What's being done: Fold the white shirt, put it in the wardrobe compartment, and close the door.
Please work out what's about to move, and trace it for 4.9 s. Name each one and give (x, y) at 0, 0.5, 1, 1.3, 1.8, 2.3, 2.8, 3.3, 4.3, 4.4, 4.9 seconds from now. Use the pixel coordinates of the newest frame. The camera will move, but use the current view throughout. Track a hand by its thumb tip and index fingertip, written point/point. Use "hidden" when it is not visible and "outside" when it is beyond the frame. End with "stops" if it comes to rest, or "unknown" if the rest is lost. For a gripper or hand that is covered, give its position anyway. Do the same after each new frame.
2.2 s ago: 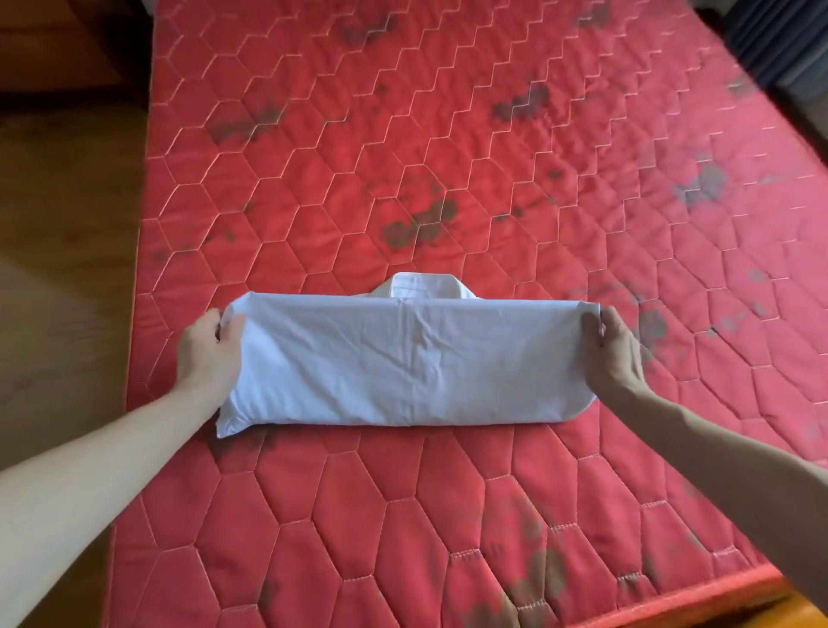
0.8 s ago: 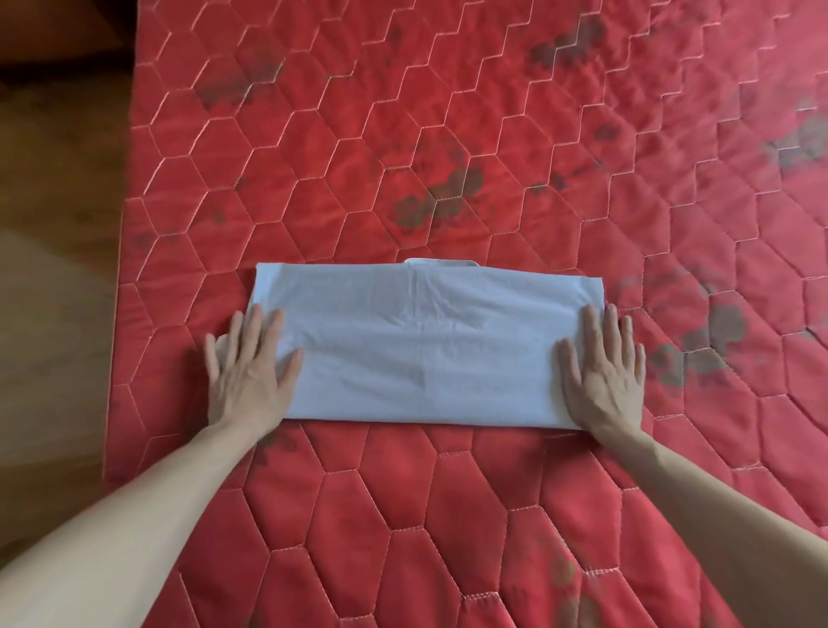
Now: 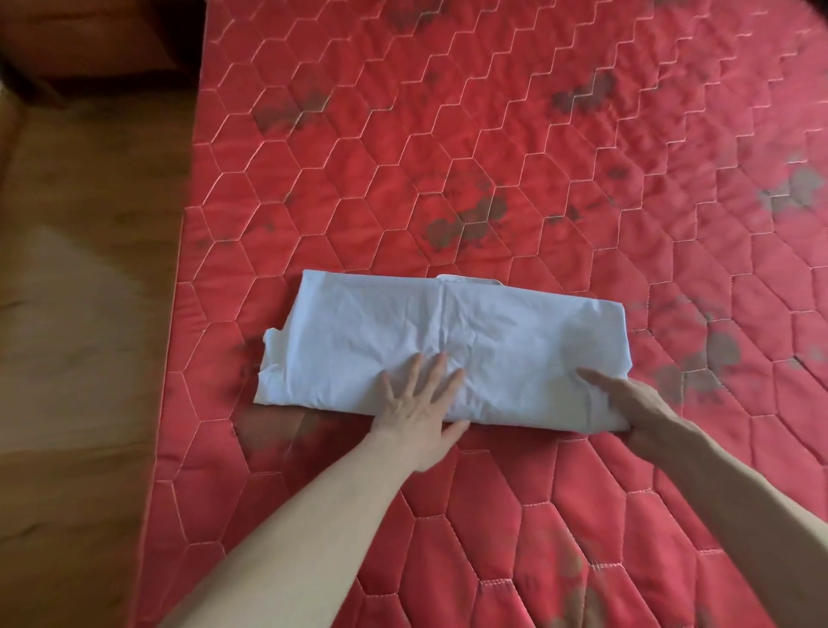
white shirt: (446, 352) (375, 342) (354, 337) (343, 339) (349, 342) (352, 346) (359, 361) (358, 376) (360, 384) (363, 378) (367, 379)
left hand: (464, 418)/(460, 367) (392, 339)/(403, 335) (328, 341)/(332, 346) (279, 340)/(288, 347) (324, 362)/(326, 325) (327, 382)/(319, 335) (309, 428)/(328, 360) (278, 414)/(315, 385) (282, 378)/(271, 376) (313, 382)/(299, 350) (344, 376)/(265, 376)
right hand: (575, 376)/(587, 384) (462, 316)/(460, 327) (308, 352)/(306, 367) (382, 354)/(388, 326) (382, 329)/(398, 286) (382, 323)/(402, 284) (376, 440)/(378, 381) (435, 457)/(402, 421) (428, 345)/(443, 370) (428, 339)/(447, 348) (425, 334)/(447, 345)

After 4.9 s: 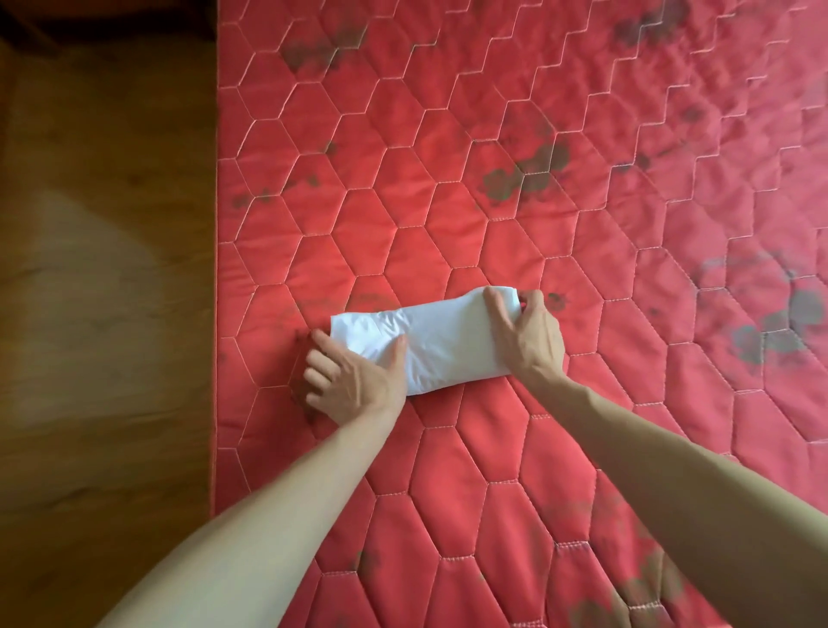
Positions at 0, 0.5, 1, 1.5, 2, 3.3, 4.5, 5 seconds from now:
white shirt: (430, 342) (435, 360) (475, 395) hidden hidden hidden hidden hidden
left hand: (405, 339)/(321, 340) (385, 341)/(360, 351) (253, 244)/(258, 313) unknown
right hand: (492, 294)/(511, 306) (511, 320)/(504, 345) (825, 241)/(675, 266) unknown

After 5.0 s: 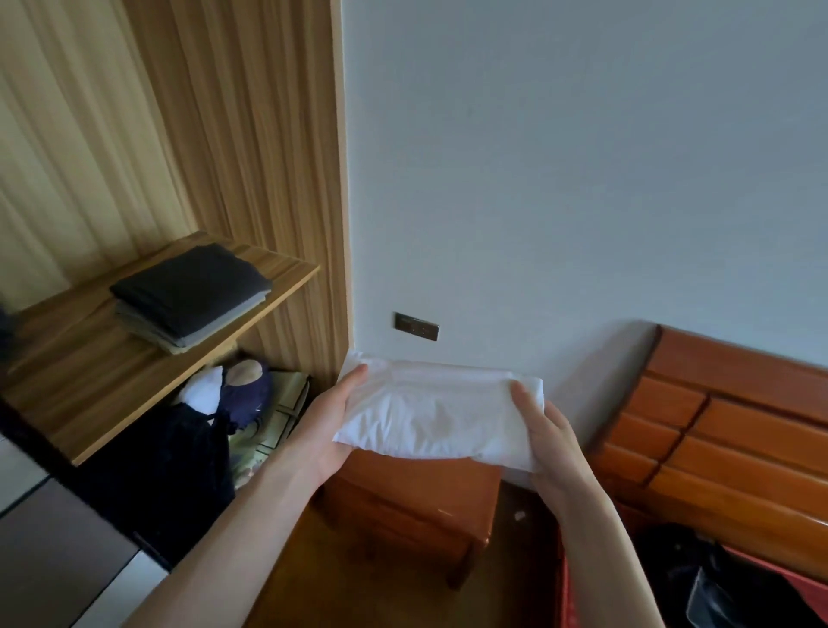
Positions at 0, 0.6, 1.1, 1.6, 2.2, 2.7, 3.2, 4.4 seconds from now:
white shirt: (440, 412) (408, 340) (293, 304) (213, 265) (195, 261) (196, 277) (199, 280) (178, 273)
left hand: (370, 366)/(382, 379) (344, 316)/(343, 330) (222, 302)/(235, 312) (139, 269)/(137, 291) (132, 269)/(127, 280) (141, 288)/(117, 309) (177, 281)/(148, 278) (122, 318)/(77, 310)
right hand: (515, 384)/(498, 393) (453, 304)/(444, 321) (334, 263)/(334, 277) (255, 222)/(257, 236) (228, 228)/(239, 245) (226, 241)/(236, 246) (213, 261)/(207, 253) (180, 290)/(182, 262)

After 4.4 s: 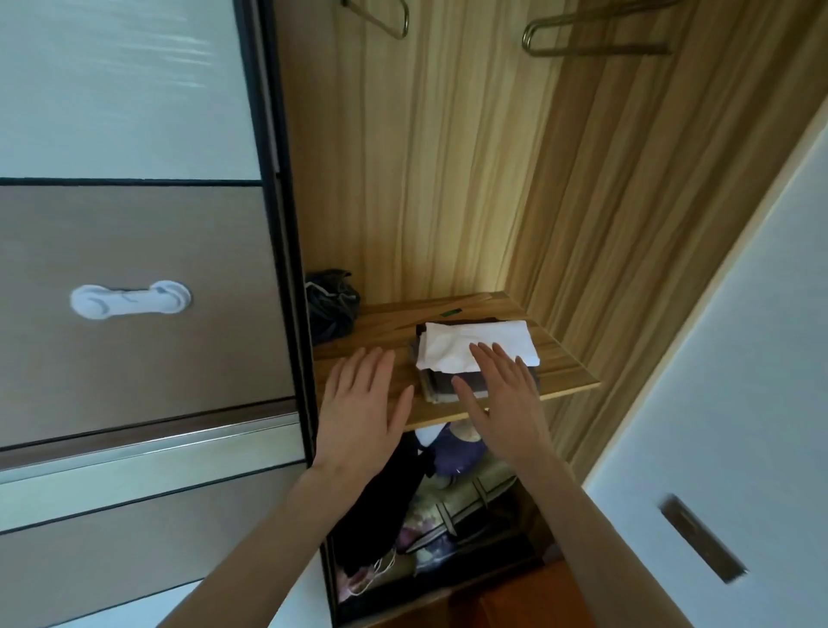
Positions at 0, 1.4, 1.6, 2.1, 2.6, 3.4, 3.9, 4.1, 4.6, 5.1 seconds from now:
striped sliding wardrobe door: (149, 324) outside outside outside (126, 289) (310, 282) (399, 282) (423, 280) (461, 275) (477, 277)
left hand: (404, 387)/(383, 358) outside (23, 357)/outside (137, 352)/(91, 282) (183, 372)/(168, 311) (334, 378)/(330, 322) (350, 372)/(344, 321) (360, 367)/(348, 315) (381, 361)/(384, 304) (399, 361)/(393, 306)
right hand: (460, 380)/(476, 349) (38, 333)/(49, 255) (64, 325)/(64, 252) (183, 312)/(193, 249) (281, 307)/(311, 254) (399, 341)/(429, 287) (457, 318)/(484, 269) (479, 316)/(506, 269) (515, 312)/(545, 265) (521, 319)/(545, 273)

